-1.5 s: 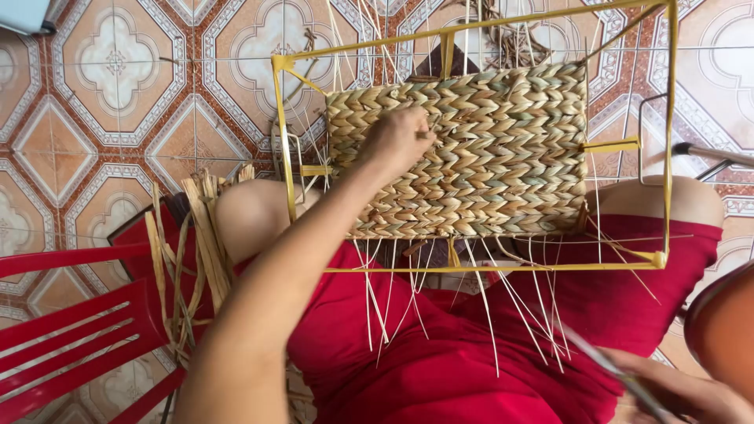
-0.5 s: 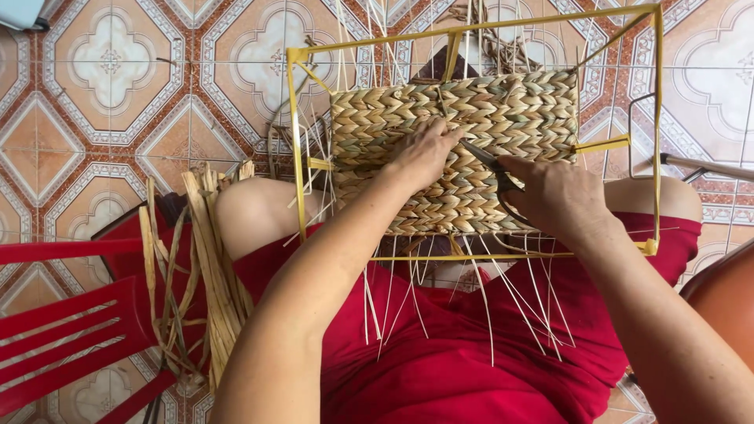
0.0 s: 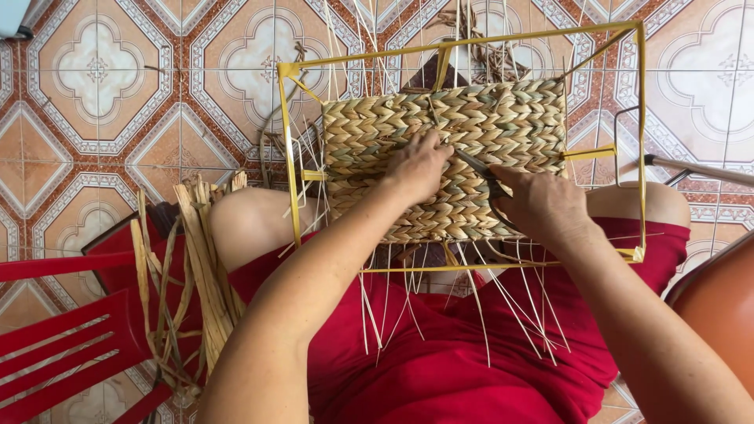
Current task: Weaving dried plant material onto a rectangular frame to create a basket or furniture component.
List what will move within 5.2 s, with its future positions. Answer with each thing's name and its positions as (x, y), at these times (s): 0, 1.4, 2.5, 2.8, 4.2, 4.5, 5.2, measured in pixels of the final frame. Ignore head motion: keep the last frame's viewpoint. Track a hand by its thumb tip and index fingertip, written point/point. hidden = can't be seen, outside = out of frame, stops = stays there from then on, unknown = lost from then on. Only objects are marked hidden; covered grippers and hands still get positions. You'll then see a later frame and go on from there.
yellow metal basket frame with woven base: (444, 163) (464, 186) hidden (387, 103) (389, 197) (398, 193) (436, 167)
metal scissors: (488, 174) hidden hidden hidden hidden hidden (532, 322)
left hand: (427, 165)/(449, 145) (295, 168)/(246, 127) outside outside (268, 196)/(235, 172) (311, 176)/(319, 167) (381, 160)/(391, 164)
right hand: (495, 197)/(495, 167) outside outside outside unknown

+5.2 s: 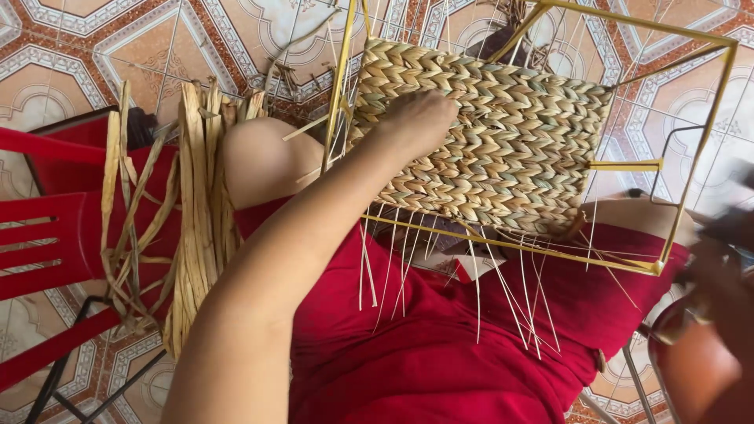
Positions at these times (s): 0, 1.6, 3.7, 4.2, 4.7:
yellow metal basket frame with woven base: (477, 139) (479, 128) (466, 150) (460, 155) (468, 154)
metal scissors: (713, 245) (468, 139) (710, 391) stops
left hand: (427, 117)/(434, 124) (421, 136)/(420, 132) (453, 129)/(449, 126) (464, 129)/(456, 124) (452, 127)/(458, 121)
right hand: (686, 240)/(708, 186) (466, 145)/(460, 132) unknown

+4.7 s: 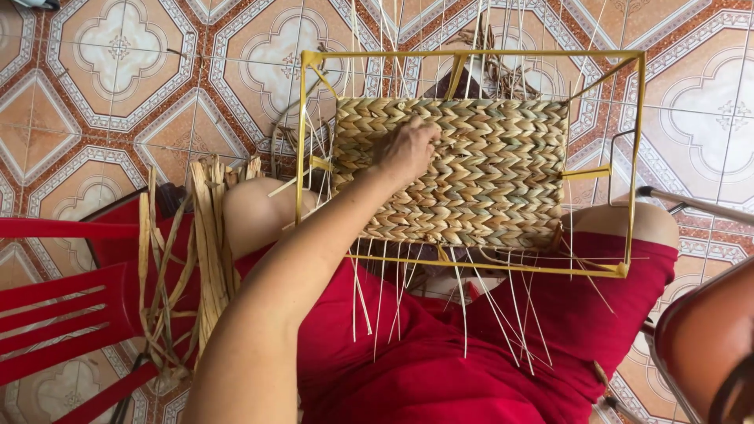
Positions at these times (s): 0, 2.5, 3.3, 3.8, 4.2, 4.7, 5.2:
yellow metal basket frame with woven base: (448, 172) (454, 189) (349, 267) (387, 253) (475, 212) (513, 369) (517, 371)
left hand: (427, 150)/(432, 143) (332, 240)/(329, 215) outside outside outside outside outside
right hand: (689, 282)/(696, 249) (737, 349)/outside (616, 342)/(611, 325) outside outside/(679, 395) outside outside

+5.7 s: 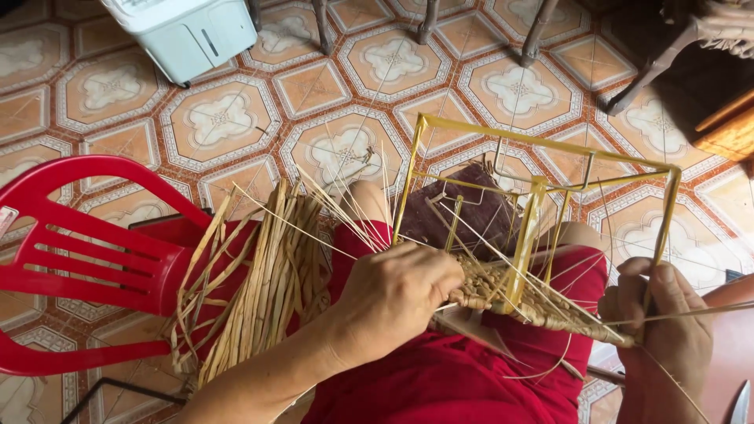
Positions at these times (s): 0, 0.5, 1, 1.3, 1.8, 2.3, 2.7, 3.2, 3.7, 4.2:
yellow metal basket frame with woven base: (518, 297) (508, 287) (505, 288) (492, 293) (496, 299) (507, 289) (498, 279) (504, 292) (495, 296) (498, 289)
left hand: (455, 272)/(444, 281) (454, 213)/(443, 215) (446, 189)/(448, 195) (429, 238)/(433, 226) (325, 340)/(333, 316) (487, 262)/(499, 248) (497, 289)/(501, 252) (501, 267)/(493, 270) (506, 313)/(490, 260) (492, 288)/(495, 243)
right hand: (670, 268)/(630, 268) (658, 262)/(618, 269) (681, 260)/(635, 255) (645, 324)/(629, 302) (534, 397)/(537, 361) (493, 284)/(503, 281) (530, 280)/(523, 254) (561, 329)/(587, 309) (636, 282)/(626, 289) (615, 240)/(615, 208)

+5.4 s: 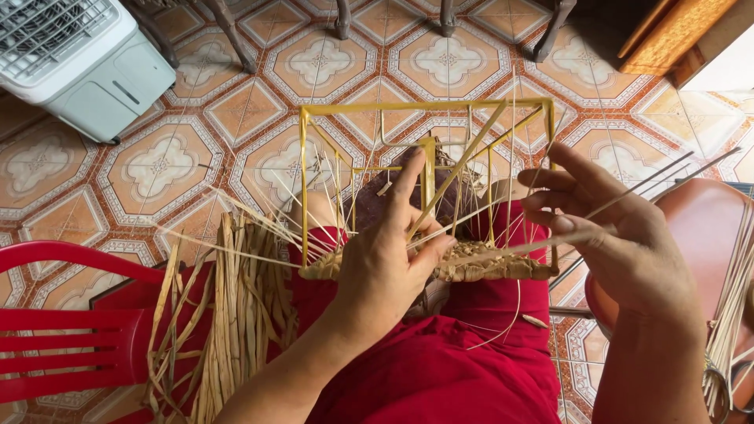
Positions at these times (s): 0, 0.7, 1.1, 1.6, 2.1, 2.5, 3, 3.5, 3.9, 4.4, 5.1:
yellow metal basket frame with woven base: (430, 259) (419, 281) (341, 195) (407, 103) (430, 229) (424, 254) (428, 256) (437, 272) (434, 267) (434, 270) (432, 276)
left hand: (451, 242)/(415, 157) (392, 332)/(395, 303) (201, 244)/(207, 247) (228, 189)/(235, 161) (277, 213)/(294, 214) (344, 225)/(320, 223) (336, 220)/(326, 215) (360, 256)/(341, 246) (361, 231)/(345, 237) (360, 254)/(358, 245) (374, 237)/(369, 236)
right hand: (561, 218)/(559, 154) (659, 320)/(641, 313) (493, 305)/(478, 289) (585, 152)/(589, 132) (507, 222)/(504, 207) (481, 274)/(473, 253) (425, 281)/(424, 260) (346, 198)/(337, 191) (422, 302)/(423, 274) (440, 294)/(455, 273) (444, 278)/(444, 259)

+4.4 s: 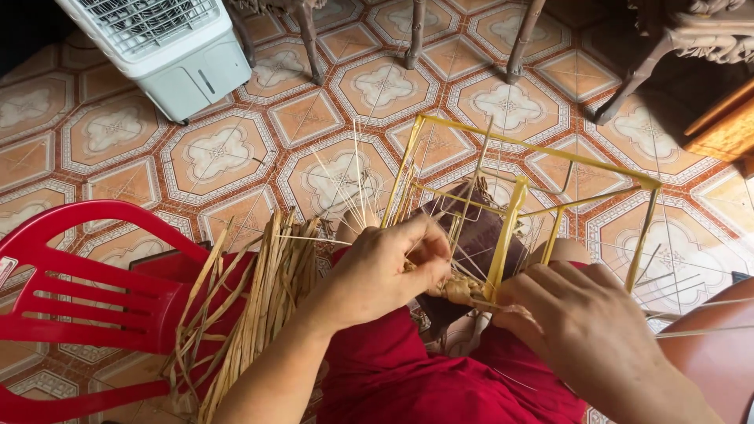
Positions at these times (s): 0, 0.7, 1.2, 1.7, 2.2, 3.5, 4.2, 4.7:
yellow metal basket frame with woven base: (489, 294) (485, 301) (485, 302) (476, 289) (470, 283) (498, 292) (511, 298) (510, 294)
left hand: (439, 262)/(437, 254) (453, 250)/(446, 249) (444, 248)/(439, 246) (433, 238)/(428, 245) (415, 218)/(412, 229) (474, 278)/(485, 217) (500, 250)/(502, 253) (504, 258)/(494, 198)
right hand: (502, 317)/(518, 299) (511, 301)/(514, 284) (474, 274)/(470, 251) (471, 305)/(456, 281) (472, 295)/(465, 273) (497, 289)/(497, 257) (580, 333)/(593, 295) (584, 277)/(575, 286)

